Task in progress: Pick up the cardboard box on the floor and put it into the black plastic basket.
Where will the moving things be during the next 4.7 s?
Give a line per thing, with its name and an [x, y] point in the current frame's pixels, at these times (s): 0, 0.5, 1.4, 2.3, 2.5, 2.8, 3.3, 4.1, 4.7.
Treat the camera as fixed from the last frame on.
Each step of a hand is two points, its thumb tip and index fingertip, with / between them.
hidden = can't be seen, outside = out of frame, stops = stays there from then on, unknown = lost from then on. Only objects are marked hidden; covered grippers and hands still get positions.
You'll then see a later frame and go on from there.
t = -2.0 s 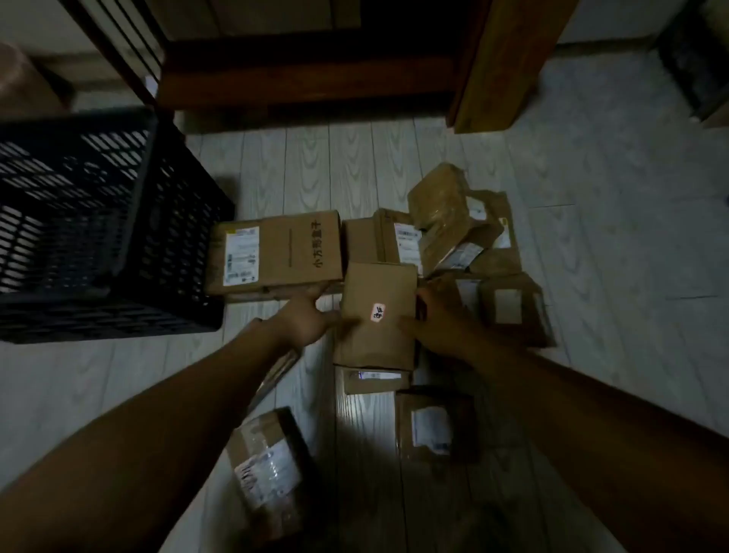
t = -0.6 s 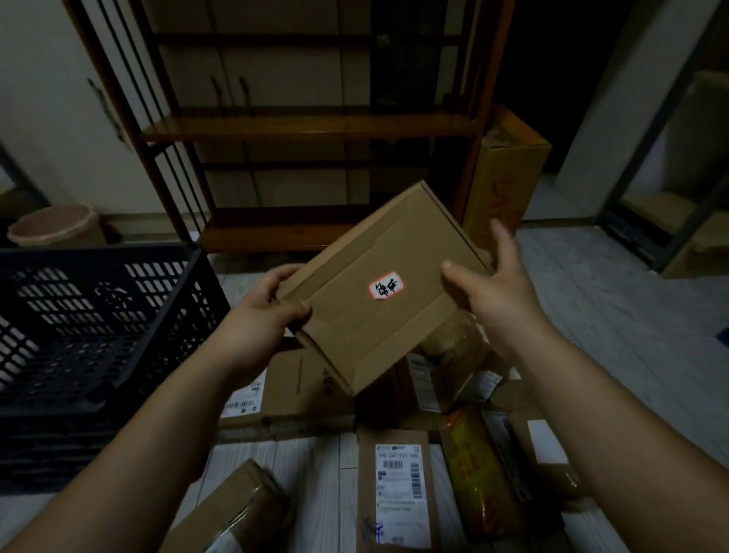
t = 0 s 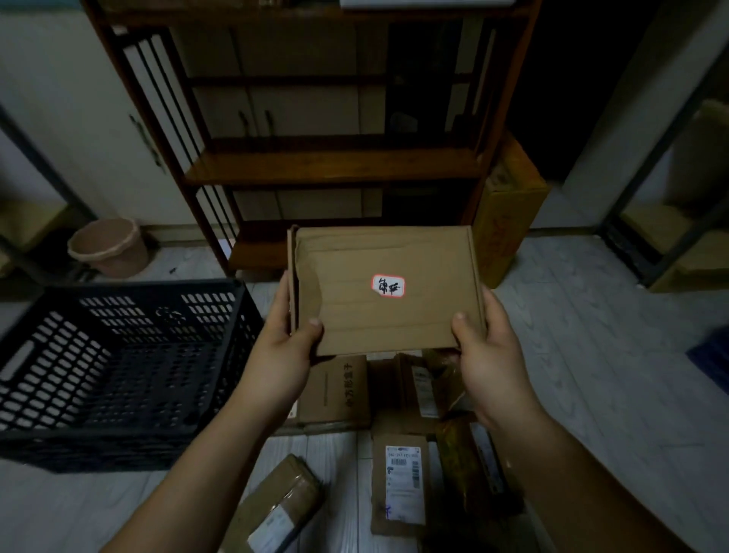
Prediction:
flat cardboard box with small red-edged sticker: [386, 288] hidden hidden hidden hidden outside [26, 233] [120, 317] [136, 357]

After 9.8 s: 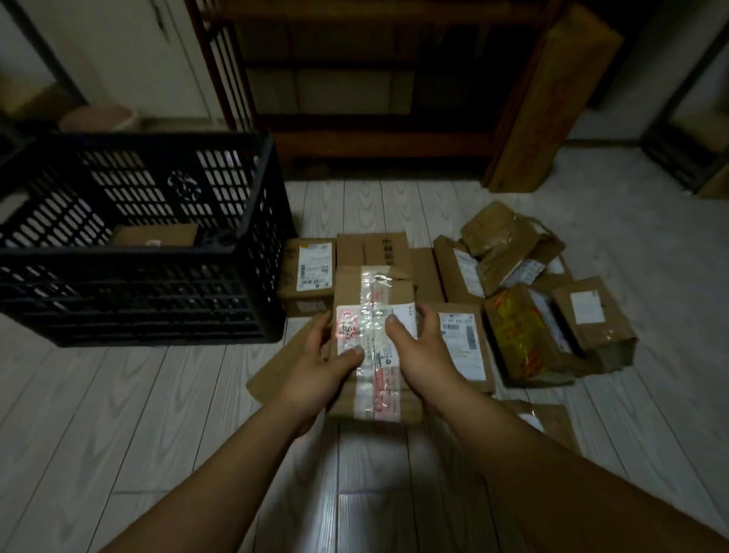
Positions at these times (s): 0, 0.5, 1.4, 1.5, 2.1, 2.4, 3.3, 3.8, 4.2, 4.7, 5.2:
cardboard box with red-printed tape and marked label: [375, 343] [391, 237] [361, 215] [353, 190] hidden hidden hidden hidden outside [213, 203] [223, 222]
left hand: [365, 353]/[345, 313] [335, 259]/[326, 222] [287, 218]/[276, 169] [269, 192]/[254, 138] unknown
right hand: [385, 315]/[405, 299] [444, 199]/[464, 188] [417, 212]/[441, 181] [417, 183]/[446, 151] unknown

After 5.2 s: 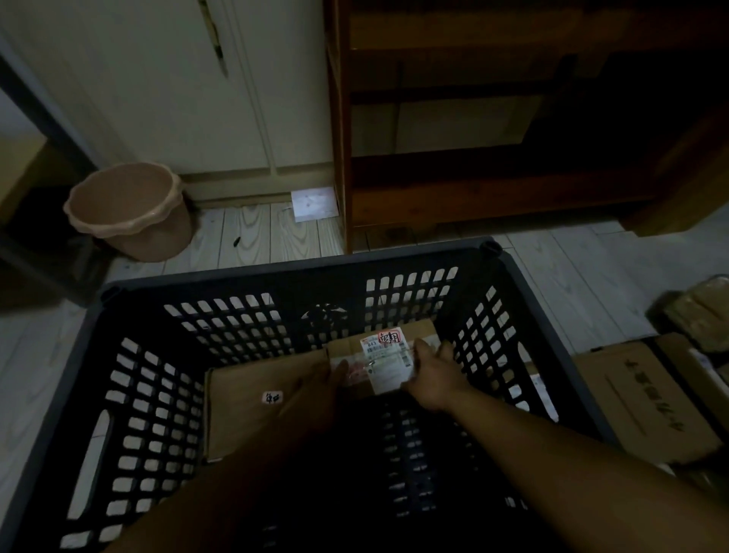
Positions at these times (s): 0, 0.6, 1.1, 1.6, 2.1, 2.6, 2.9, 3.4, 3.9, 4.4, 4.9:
left hand: [362, 401]/[344, 356] [325, 346]/[294, 285] unknown
right hand: [398, 385]/[413, 339] [452, 332]/[466, 302] unknown

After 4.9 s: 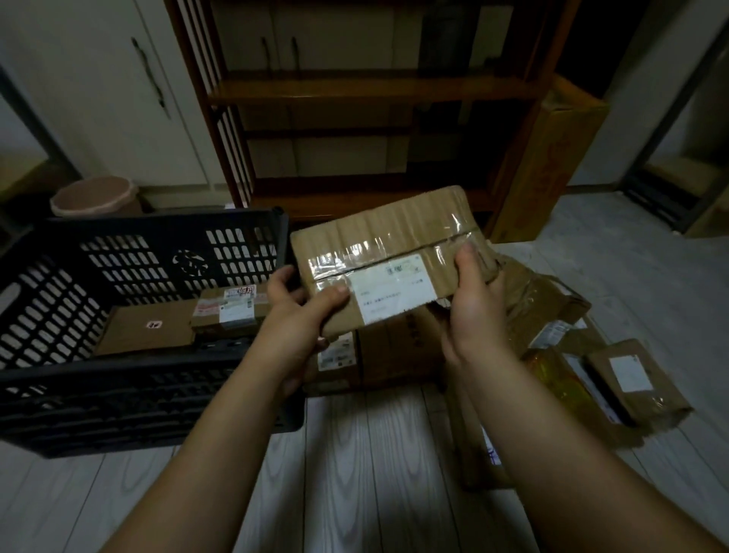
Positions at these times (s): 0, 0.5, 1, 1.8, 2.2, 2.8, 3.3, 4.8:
creased cardboard box with clear tape and white label: [393, 260] [294, 88] hidden hidden hidden [23, 190] [203, 342] [219, 338]
left hand: [340, 289]/[296, 255] [160, 29]/[129, 0] unknown
right hand: [454, 246]/[465, 240] [409, 84]/[433, 42] unknown

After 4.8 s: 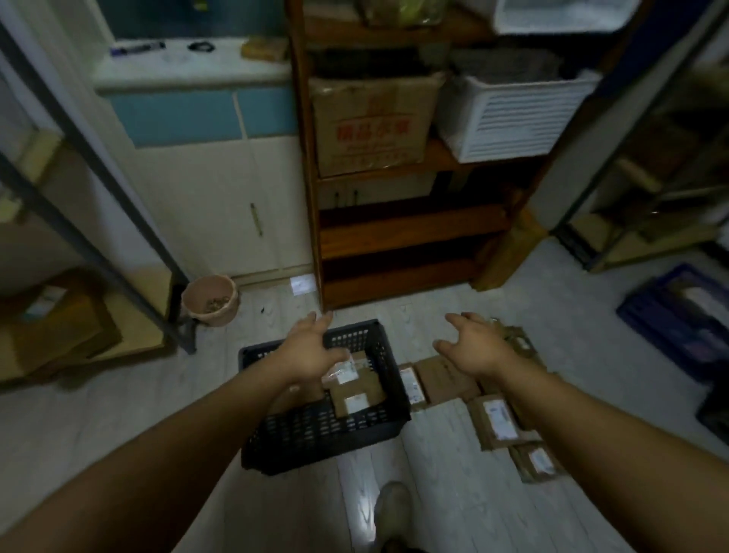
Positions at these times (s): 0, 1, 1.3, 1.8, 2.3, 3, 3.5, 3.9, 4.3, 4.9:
flat cardboard box with blue-and-white label: hidden [562, 393] [562, 393] [562, 393] [562, 393] [558, 390] [561, 354] [588, 342] [587, 340] [697, 297]
left hand: [351, 350]/[330, 310] outside outside outside/[715, 328] [661, 383]/[629, 370] [574, 389]/[549, 372] [558, 360]/[551, 349] [592, 357]/[585, 339] [591, 355]/[585, 337] outside/[686, 270]
right hand: [432, 338]/[449, 310] outside outside outside [678, 379]/[671, 366] [569, 396]/[560, 385] [587, 357]/[593, 347] [612, 350]/[625, 335] [610, 347]/[622, 333] outside

